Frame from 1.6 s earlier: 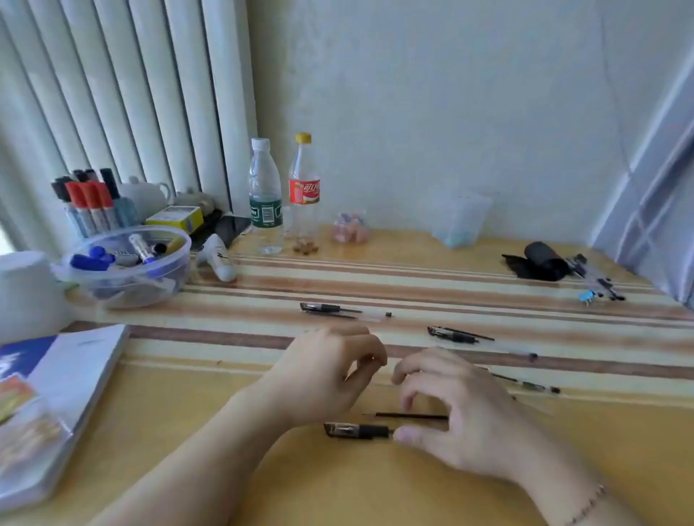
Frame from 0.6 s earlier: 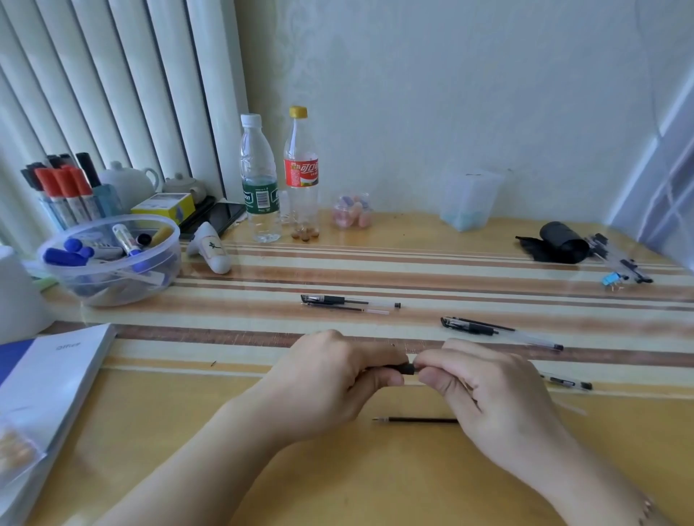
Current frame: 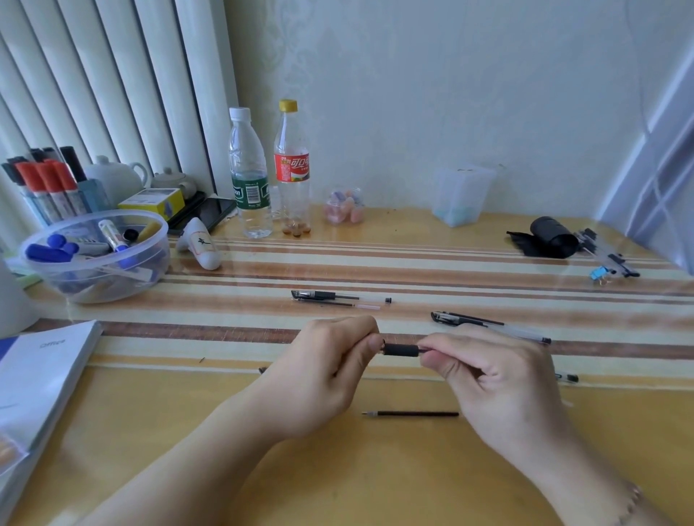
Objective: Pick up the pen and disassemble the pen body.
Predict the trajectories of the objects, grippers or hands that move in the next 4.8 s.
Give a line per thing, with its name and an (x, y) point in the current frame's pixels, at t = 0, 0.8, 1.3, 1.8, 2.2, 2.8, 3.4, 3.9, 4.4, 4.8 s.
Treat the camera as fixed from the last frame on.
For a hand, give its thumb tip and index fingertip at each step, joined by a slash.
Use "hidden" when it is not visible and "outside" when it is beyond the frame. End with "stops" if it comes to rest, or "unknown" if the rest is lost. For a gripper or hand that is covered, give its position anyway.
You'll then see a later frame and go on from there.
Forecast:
clear gel pen with black grip: (412, 350) (410, 345) (404, 356) (407, 353) (400, 343) (384, 349) (378, 302) (395, 357) (406, 360) (397, 355)
clear pen cap with black clip: hidden hidden hidden hidden (354, 315) hidden hidden hidden hidden (351, 428)
small metal pen tip cone: hidden hidden hidden hidden (364, 300) (374, 288) (385, 276) hidden hidden hidden
left hand: (380, 332)/(365, 365) (381, 330)/(349, 365) (377, 325)/(352, 359) (376, 331)/(350, 375) (377, 307)/(403, 301) (365, 306)/(386, 336) (380, 304)/(380, 346) (423, 365)/(396, 356) (410, 360)/(389, 378) (414, 361)/(397, 350)
right hand: (428, 349)/(418, 345) (423, 341)/(417, 343) (419, 352)/(424, 384) (431, 333)/(423, 347) (410, 327)/(401, 378) (395, 347)/(399, 393) (405, 342)/(408, 385) (414, 319)/(466, 373) (421, 328)/(455, 369) (422, 324)/(453, 362)

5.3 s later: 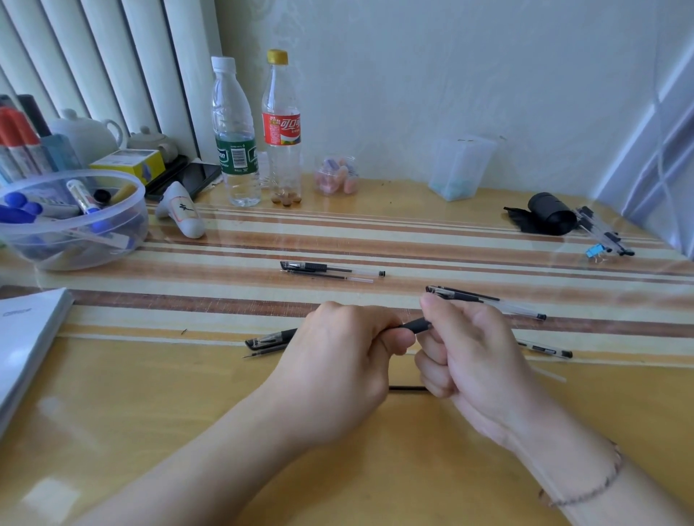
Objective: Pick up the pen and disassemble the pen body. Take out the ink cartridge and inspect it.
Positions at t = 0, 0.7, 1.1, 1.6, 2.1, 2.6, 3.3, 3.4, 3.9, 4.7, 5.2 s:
clear gel pen with black grip: (410, 328) (414, 329) (389, 331) (382, 322) (337, 294) (323, 314) (317, 324) (315, 317) (370, 322) (399, 294) (420, 291)
small metal pen tip cone: hidden hidden hidden (416, 314) (426, 305) (404, 332) (377, 366) stops
black ink refill: (412, 388) (412, 388) (412, 388) (412, 388) (412, 388) (412, 388) (419, 377) (433, 370) (439, 353) (444, 327) (444, 335)
black ink refill: hidden hidden hidden hidden (359, 254) (345, 249) (318, 257) (314, 258) (295, 264) (425, 352) (314, 244)
left hand: (405, 328)/(391, 357) (402, 324)/(395, 362) (402, 341)/(383, 336) (374, 319)/(377, 337) (381, 290)/(374, 303) (336, 265)/(359, 278) (305, 253)/(312, 255) (300, 253)/(307, 251) (255, 224)/(272, 214) (427, 328)/(403, 338) (265, 194)/(283, 222)
right hand: (421, 296)/(458, 345) (423, 291)/(457, 351) (419, 304)/(441, 352) (409, 324)/(402, 313) (411, 313)/(409, 290) (366, 357)/(364, 356) (435, 357)/(445, 377) (442, 348)/(453, 370) (394, 345)/(412, 375) (411, 322)/(422, 343) (440, 313)/(439, 328)

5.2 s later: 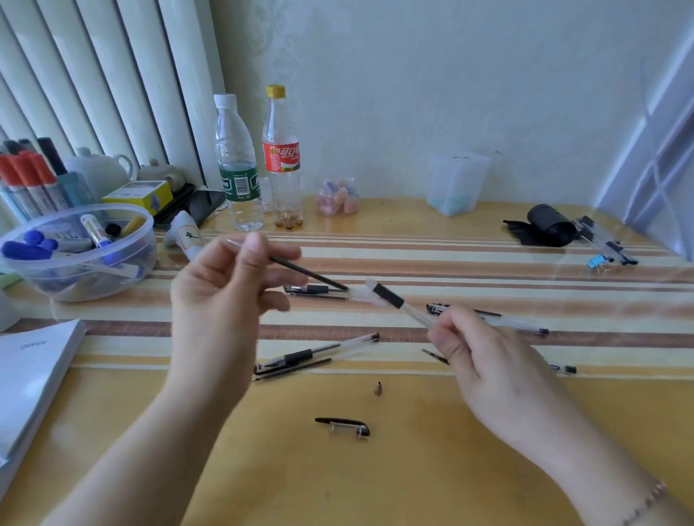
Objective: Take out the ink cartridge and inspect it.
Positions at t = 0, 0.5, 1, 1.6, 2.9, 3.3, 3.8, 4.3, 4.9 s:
clear gel pen with black grip: (415, 313) (407, 320) (407, 321) (406, 324) (415, 301) (425, 300) (440, 288) (409, 324) (406, 325)
small metal pen tip cone: (378, 388) (378, 388) (378, 388) (378, 388) (378, 388) (362, 359) (342, 323) (322, 287) (347, 312)
black ink refill: (438, 358) (433, 362) (432, 363) (436, 365) (438, 371) (447, 429) (426, 398) stops
black ink refill: (309, 273) (289, 271) (289, 274) (281, 273) (411, 296) (421, 294) (437, 282) (402, 322) hidden
left hand: (261, 229)/(279, 253) (240, 243)/(260, 259) (242, 245)/(262, 263) (236, 245)/(255, 262) (390, 315)/(384, 295) (404, 393)/(395, 384) (395, 387)/(394, 382) (317, 280)/(328, 289) (340, 302)/(344, 310)
right hand: (436, 335)/(437, 349) (429, 338)/(439, 359) (426, 340)/(438, 363) (430, 335)/(441, 365) (429, 323)/(424, 360) (436, 314)/(429, 339) (456, 303)/(447, 332) (423, 333)/(422, 339) (423, 336)/(426, 335)

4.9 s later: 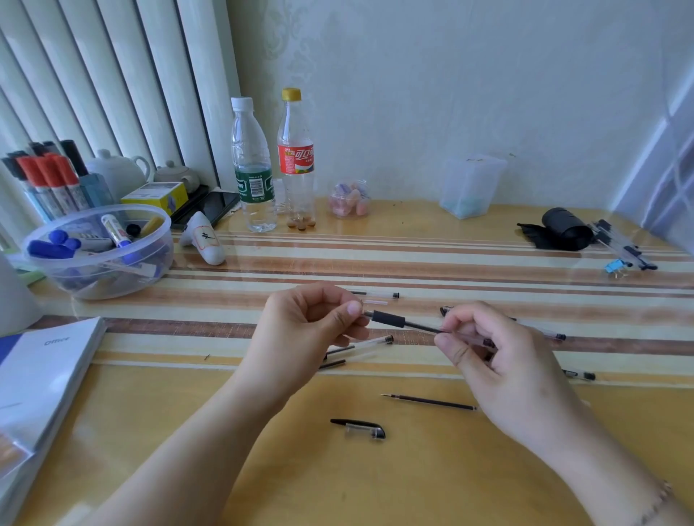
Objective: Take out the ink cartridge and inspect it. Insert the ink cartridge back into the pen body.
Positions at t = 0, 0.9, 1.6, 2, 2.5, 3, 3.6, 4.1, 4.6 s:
clear gel pen with black grip: (423, 328) (421, 340) (459, 302) (432, 327) (431, 331) (427, 372) (420, 413) stops
clear pen cap with black clip: (360, 427) (360, 427) (375, 395) (342, 290) (371, 315) (372, 387) (361, 413) stops
small metal pen tip cone: (363, 313) (364, 319) (413, 262) (371, 306) hidden hidden hidden hidden hidden
black ink refill: hidden hidden hidden hidden hidden hidden hidden (484, 400) (473, 337)
left hand: (357, 304)/(360, 312) (366, 321)/(361, 311) (378, 394)/(385, 392) (326, 288)/(329, 280) (363, 317)/(355, 310) (334, 307)/(333, 307) (325, 348)/(325, 348) (323, 343)/(321, 341) (348, 339)/(339, 334)
right hand: (440, 339)/(443, 338) (436, 341)/(439, 363) (473, 309)/(466, 329) (446, 333)/(448, 335) (444, 335)/(446, 343) (435, 368)/(441, 371) (437, 377)/(440, 373) (488, 412)/(490, 397) (482, 327)/(472, 349)

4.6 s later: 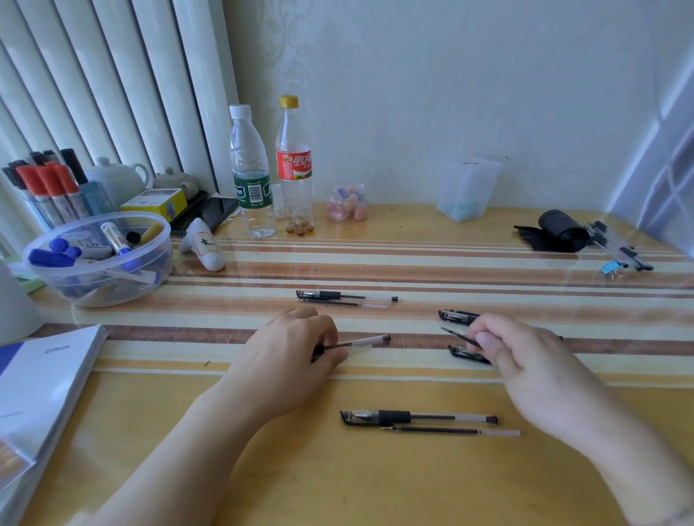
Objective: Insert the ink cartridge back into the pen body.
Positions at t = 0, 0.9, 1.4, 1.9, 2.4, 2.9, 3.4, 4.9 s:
clear gel pen with black grip: (479, 358) (501, 347) (434, 367) (436, 348) (467, 333) (478, 345) (466, 356) (434, 366)
black ink refill: (471, 341) (363, 284) (395, 328) (365, 287) (389, 296) (419, 350) (395, 289) (370, 332)
clear pen cap with black clip: (461, 351) (458, 341) (387, 365) (369, 302) (370, 310) (389, 361) (367, 308) (353, 347)
clear gel pen with black grip: (332, 346) (287, 356) stops
left hand: (347, 344)/(339, 339) (336, 319)/(375, 326) (411, 369)/(393, 370) (379, 310)/(384, 319) (375, 316)/(388, 328) (395, 364)/(407, 383) (381, 314)/(389, 322) (392, 325)/(355, 369)
right hand: (479, 330)/(470, 352) (499, 351)/(500, 354) (441, 358)/(420, 359) (434, 340)/(415, 370) (446, 331)/(435, 340) (437, 350)/(427, 344) (423, 347)/(413, 381) (415, 367)/(421, 382)

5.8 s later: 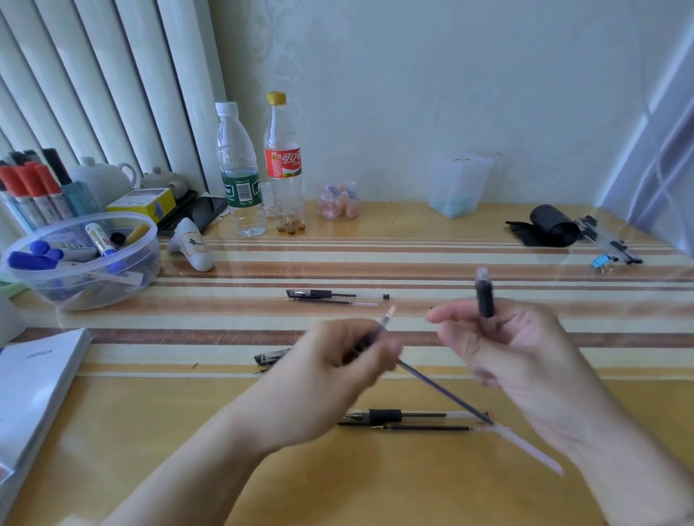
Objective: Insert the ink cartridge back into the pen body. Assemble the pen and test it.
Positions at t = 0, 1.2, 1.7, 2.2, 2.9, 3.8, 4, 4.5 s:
clear gel pen with black grip: (489, 323) (469, 358) (450, 319) (443, 329) (426, 333) (445, 371) (445, 373) (436, 381)
black ink refill: hidden (465, 422) (359, 290) (363, 297) (403, 304) hidden hidden hidden
dark ink refill: (466, 407) (449, 482) (353, 329) (360, 334) (450, 427) (398, 362) (404, 364) hidden
clear pen cap with black clip: (363, 343) (382, 393) (266, 284) (276, 289) (349, 348) (340, 351) (347, 363) (369, 383)
left hand: (399, 343)/(385, 375) (423, 395)/(424, 420) (303, 278)/(302, 301) (312, 288)/(310, 309) (389, 340)/(381, 364) (387, 334)/(383, 338) (398, 355)/(392, 345) (412, 382)/(406, 352)
right hand: (438, 325)/(429, 326) (414, 376)/(384, 337) (458, 309)/(421, 311) (448, 335)/(412, 306) (423, 334)/(401, 310) (402, 372)/(404, 396) (400, 375)/(397, 389) (408, 380)/(399, 385)

